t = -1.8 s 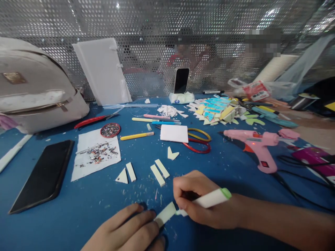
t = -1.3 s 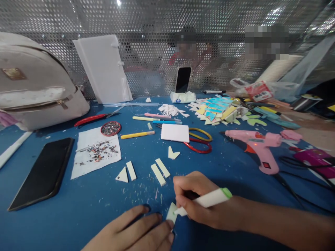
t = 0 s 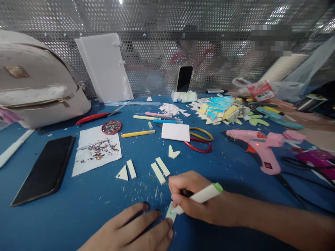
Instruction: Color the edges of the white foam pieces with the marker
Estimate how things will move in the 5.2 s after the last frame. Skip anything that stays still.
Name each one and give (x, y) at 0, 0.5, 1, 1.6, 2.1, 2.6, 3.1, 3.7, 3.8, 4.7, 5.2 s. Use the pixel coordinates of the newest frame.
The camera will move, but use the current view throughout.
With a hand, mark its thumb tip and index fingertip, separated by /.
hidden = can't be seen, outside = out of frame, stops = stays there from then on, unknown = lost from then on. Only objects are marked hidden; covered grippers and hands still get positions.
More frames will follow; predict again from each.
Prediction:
white marker with green end: (196, 199) (196, 199) (195, 195) (199, 192) (209, 212) (212, 216) (213, 216) (211, 193) (209, 195) (199, 192) (198, 191)
wide pale green foam strip: (171, 215) (171, 214) (171, 216) (178, 227) (177, 227) (177, 228) (178, 228) (169, 208) (169, 208) stops
left hand: (168, 248)/(175, 218) (161, 250)/(172, 230) (162, 250)/(174, 234) outside/(177, 229) outside/(175, 232) outside/(174, 233) (159, 250)/(173, 233) (160, 239)/(169, 219) (155, 239)/(167, 220) (154, 237)/(167, 216) (154, 236)/(166, 216)
right hand: (170, 196)/(188, 203) (170, 195)/(186, 202) (169, 193)/(186, 203) (173, 185)/(190, 208) (181, 223)/(195, 221) (183, 218)/(196, 222) (183, 222)/(197, 224) (182, 189)/(190, 203) (179, 189)/(189, 202) (174, 190)/(181, 198) (171, 185)/(180, 197)

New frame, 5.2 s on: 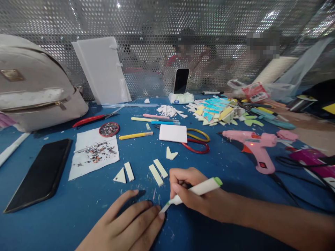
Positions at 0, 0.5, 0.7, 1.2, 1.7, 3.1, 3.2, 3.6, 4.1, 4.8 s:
white marker with green end: (195, 192) (196, 189) (197, 187) (200, 182) (195, 196) (193, 195) (192, 196) (191, 197) (192, 196) (191, 202)
wide pale green foam strip: (165, 208) (166, 207) (166, 206) (167, 206) (166, 208) (168, 219) (168, 219) (168, 219) (168, 219) (166, 224)
left hand: (152, 239)/(164, 218) (153, 237)/(164, 218) (152, 242)/(165, 218) (148, 241)/(165, 219) (152, 239)/(164, 218) (155, 233)/(163, 216) (156, 234)/(163, 215) (159, 239)/(165, 217) (156, 237)/(163, 218) (152, 237)/(160, 227)
right hand: (168, 187)/(177, 198) (170, 183)/(179, 197) (171, 179)/(181, 196) (176, 173)/(185, 192) (172, 195)/(178, 204) (169, 195)/(173, 201) (167, 198)/(170, 202) (165, 204)/(170, 204) (167, 204)/(176, 205) (172, 203)/(179, 212)

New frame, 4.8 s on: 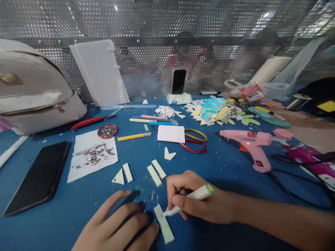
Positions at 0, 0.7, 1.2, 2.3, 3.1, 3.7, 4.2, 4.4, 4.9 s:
white marker with green end: (188, 202) (188, 204) (191, 203) (191, 210) (188, 202) (188, 202) (185, 206) (187, 203) (186, 205)
left hand: (149, 237)/(158, 227) (148, 247)/(169, 238) (148, 245)/(168, 235) (148, 245)/(171, 238) (149, 244)/(169, 237) (148, 243)/(175, 241) (150, 245)/(178, 244) (150, 243)/(178, 246) (150, 244)/(178, 243)
right hand: (169, 202)/(176, 211) (169, 199)/(178, 213) (168, 198)/(179, 219) (171, 211)/(184, 229) (168, 194)/(179, 212) (169, 199)/(178, 216) (167, 205)/(176, 216) (168, 201)/(176, 216) (167, 205)/(176, 217)

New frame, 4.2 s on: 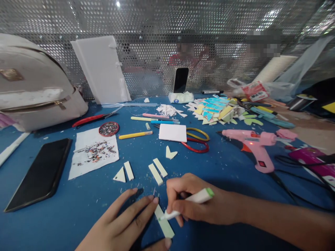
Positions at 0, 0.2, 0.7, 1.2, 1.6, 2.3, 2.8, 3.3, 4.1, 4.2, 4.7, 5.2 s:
white marker with green end: (187, 205) (189, 202) (188, 204) (186, 204) (191, 193) (201, 172) (200, 172) (198, 170) (197, 172) stops
wide pale green foam strip: (164, 222) (164, 221) (164, 221) (164, 221) (167, 220) (167, 219) (168, 221) (150, 185) (150, 176) stops
left hand: (151, 243)/(180, 243) (151, 241)/(180, 244) (151, 242)/(179, 242) (150, 242)/(173, 233) (151, 238)/(178, 237) (155, 235)/(176, 231) (162, 244)/(163, 201) (145, 226)/(156, 196) (141, 210)/(156, 184) (141, 210)/(156, 186) (143, 211)/(155, 187) (138, 202)/(151, 180)
right hand: (169, 204)/(178, 214) (170, 200)/(177, 215) (169, 204)/(178, 216) (168, 206)/(176, 214) (172, 183)/(179, 205) (189, 153)/(185, 176) (186, 154)/(185, 175) (186, 154)/(185, 175) (184, 155)/(183, 174) stops

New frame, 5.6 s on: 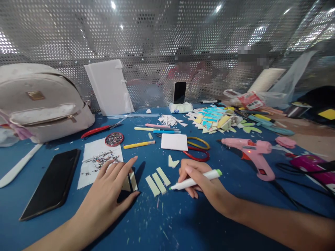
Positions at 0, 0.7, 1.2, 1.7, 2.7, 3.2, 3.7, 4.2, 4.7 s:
white marker with green end: (195, 181) (194, 233) (192, 234) (170, 247) (189, 239) (193, 235) (189, 243) (188, 222) (187, 221)
narrow pale green foam strip: (133, 181) (154, 223) (153, 221) stops
left hand: (135, 185)/(138, 158) (155, 237)/(160, 187) (154, 237)/(156, 183) (155, 240)/(157, 184) (158, 242)/(158, 183) (158, 244)/(158, 183) (159, 243)/(159, 184) (158, 242)/(158, 181) (157, 241)/(158, 183)
right hand: (182, 166)/(183, 185) outside/(172, 241) (180, 224)/(179, 238) outside (180, 232)/(189, 247) (180, 230)/(184, 245) (179, 239)/(183, 249) (180, 215)/(180, 229) (177, 217)/(180, 230)

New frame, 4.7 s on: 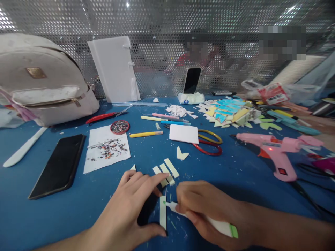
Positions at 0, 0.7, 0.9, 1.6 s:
white marker with green end: (201, 218) (204, 226) (204, 218) (204, 222)
right hand: (190, 212)/(193, 226) (192, 221)/(195, 234) (191, 211)/(194, 227) (192, 216)/(191, 229)

